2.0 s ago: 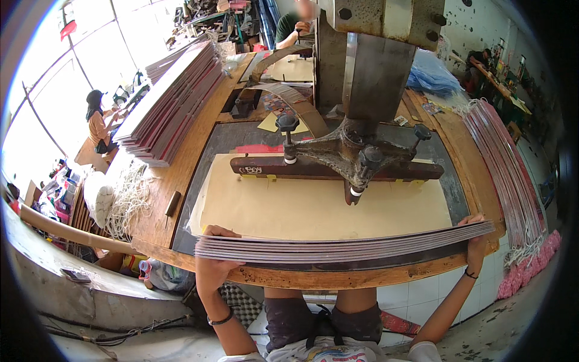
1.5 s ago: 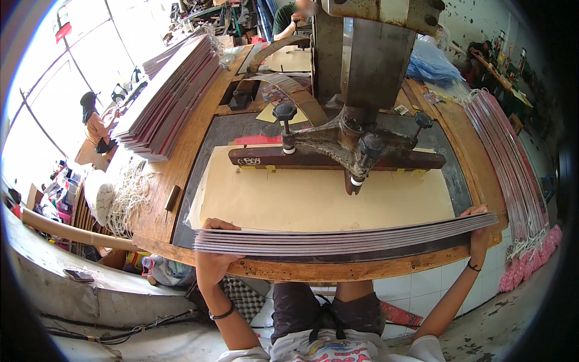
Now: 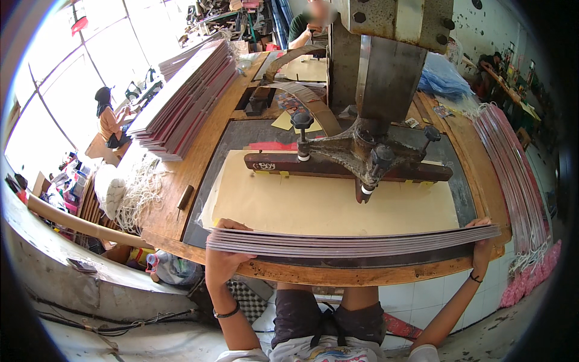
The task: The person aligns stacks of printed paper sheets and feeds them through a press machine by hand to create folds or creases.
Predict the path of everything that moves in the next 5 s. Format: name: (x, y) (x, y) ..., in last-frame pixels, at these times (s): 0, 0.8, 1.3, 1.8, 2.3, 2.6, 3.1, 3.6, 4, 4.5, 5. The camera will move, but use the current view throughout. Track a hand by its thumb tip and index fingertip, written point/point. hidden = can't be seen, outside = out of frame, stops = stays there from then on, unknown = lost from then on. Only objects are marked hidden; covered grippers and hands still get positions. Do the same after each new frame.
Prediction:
stack of long red printed sheets: (355, 245) (353, 242) (350, 245) (352, 240) (348, 243) (350, 238) (347, 233) (354, 232) (357, 221) stops
left hand: (260, 252)/(243, 231) (259, 252)/(244, 231) (260, 255)/(245, 230) (261, 249)/(241, 225) (261, 252)/(241, 227) (262, 249)/(237, 214) (251, 241)/(230, 207) (255, 242)/(238, 214) (248, 230)/(238, 212) (243, 226)/(228, 202) (249, 230)/(234, 205)
right hand: (484, 238)/(477, 228) (482, 234)/(478, 226) (486, 237)/(479, 227) (484, 234)/(479, 224) (482, 235)/(481, 223) (483, 232)/(481, 217) (482, 226)/(485, 211) (477, 233)/(485, 217) (469, 230)/(485, 209) (475, 223)/(486, 205) (473, 226)/(482, 209)

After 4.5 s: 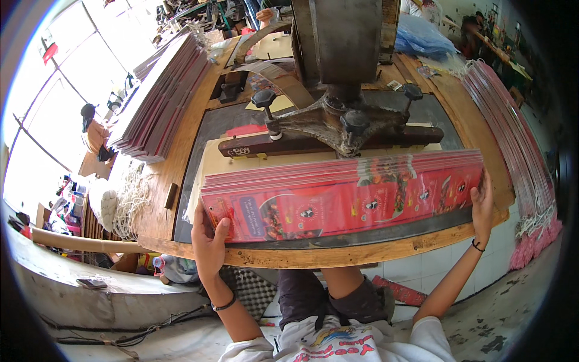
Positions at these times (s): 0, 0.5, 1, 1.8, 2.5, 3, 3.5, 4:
stack of long red printed sheets: (346, 196) (345, 194) (340, 203) (340, 207) (342, 211) (338, 214) (342, 218) (345, 207)
left hand: (226, 217)/(208, 194) (233, 220)/(215, 196) (233, 219)/(214, 194) (230, 216)/(209, 192) (228, 219)/(207, 195) (216, 230)/(169, 206) (197, 229)/(184, 201) (211, 236)/(189, 198)
right hand: (474, 187)/(485, 167) (473, 191)/(481, 171) (472, 197)/(480, 180) (474, 192)/(482, 179) (474, 192)/(482, 179) (486, 201)/(503, 188) (501, 212)/(488, 180) (481, 197)/(486, 186)

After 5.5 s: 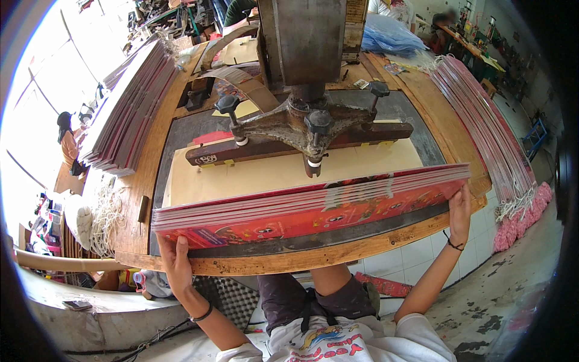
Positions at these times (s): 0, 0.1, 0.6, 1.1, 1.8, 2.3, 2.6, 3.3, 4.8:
stack of long red printed sheets: (317, 208) (316, 210) (317, 209) (319, 213) (317, 217) (314, 216) (311, 212) (311, 215) (310, 220)
left hand: (179, 237)/(165, 217) (177, 238)/(164, 219) (181, 238)/(167, 220) (179, 242)/(160, 219) (179, 243)/(163, 220) (172, 244)/(149, 220) (175, 243)/(152, 219) (174, 244)/(138, 219) (191, 248)/(163, 215)
right hand: (457, 192)/(460, 178) (457, 192)/(460, 178) (457, 191)/(458, 175) (459, 197)/(461, 177) (457, 194)/(463, 177) (459, 188)/(469, 169) (456, 188)/(466, 165) (457, 193)/(459, 179) (461, 197)/(460, 169)

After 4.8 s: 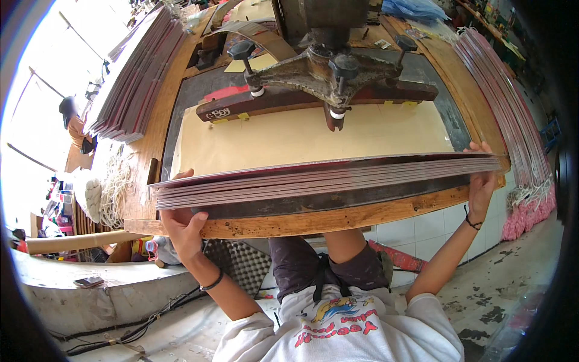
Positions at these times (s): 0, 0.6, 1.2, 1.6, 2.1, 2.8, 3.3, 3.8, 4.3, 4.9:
stack of long red printed sheets: (332, 177) (334, 178) (329, 158) (329, 159) (330, 158) (332, 167) (333, 169) (336, 173) (334, 183) (334, 181)
left hand: (202, 209)/(172, 176) (201, 204)/(174, 167) (198, 196)/(175, 168) (195, 186)/(176, 163) (203, 184)/(183, 164) (199, 185)/(180, 177) (209, 188)/(184, 166) (339, 233)/(307, 167) (333, 236)/(308, 183) (346, 235)/(318, 168)
right hand: (485, 172)/(485, 142) (485, 167)/(479, 137) (467, 166)/(480, 141) (463, 161)/(475, 138) (466, 158)/(472, 139) (464, 158)/(471, 137) (465, 155)/(476, 134) (431, 177)/(442, 154) (374, 240)/(390, 177) (365, 241)/(380, 174)

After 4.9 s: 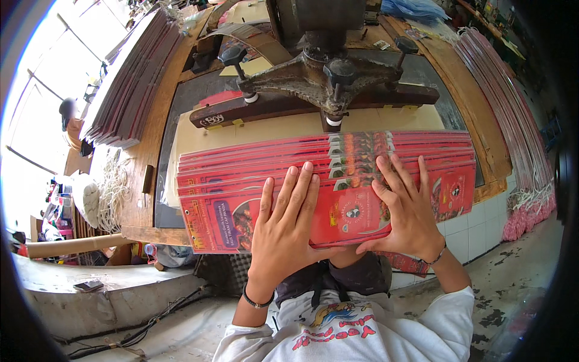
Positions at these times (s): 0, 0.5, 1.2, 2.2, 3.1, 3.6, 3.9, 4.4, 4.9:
left hand: (343, 244)/(314, 176) (342, 243)/(316, 175) (337, 243)/(318, 177) (333, 243)/(318, 183) (332, 243)/(321, 179) (334, 241)/(322, 168) (338, 241)/(321, 166) (339, 243)/(327, 166) (339, 242)/(333, 163)
right hand: (362, 250)/(379, 183) (357, 250)/(373, 179) (356, 253)/(368, 180) (358, 242)/(367, 187) (358, 240)/(366, 191) (358, 238)/(361, 178) (357, 236)/(355, 174) (361, 235)/(357, 172) (356, 239)/(352, 169)

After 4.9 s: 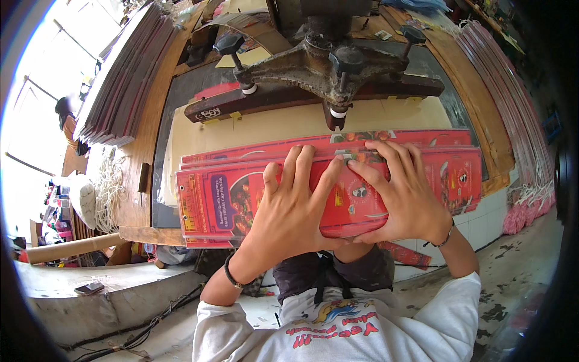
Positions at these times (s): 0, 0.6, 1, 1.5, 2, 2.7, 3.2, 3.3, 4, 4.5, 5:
stack of long red printed sheets: (335, 188) (332, 183) (332, 179) (330, 194) (328, 204) (325, 196) (309, 185) (303, 181) (304, 165) stops
left hand: (343, 240)/(337, 158) (348, 230)/(332, 146) (343, 218)/(327, 139) (343, 231)/(330, 151) (332, 239)/(330, 164) (313, 228)/(345, 158) (293, 189)/(330, 176) (308, 208)/(332, 177) (305, 172)/(274, 138) (292, 185)/(262, 150) (113, 189)/(154, 146)
right hand: (361, 236)/(357, 164) (368, 227)/(357, 141) (367, 212)/(351, 134) (371, 229)/(354, 149) (378, 230)/(353, 164) (392, 223)/(372, 160) (400, 180)/(406, 142) (400, 179)/(406, 142) (527, 129)/(513, 94) (496, 149)/(480, 127) (493, 151)/(478, 121)

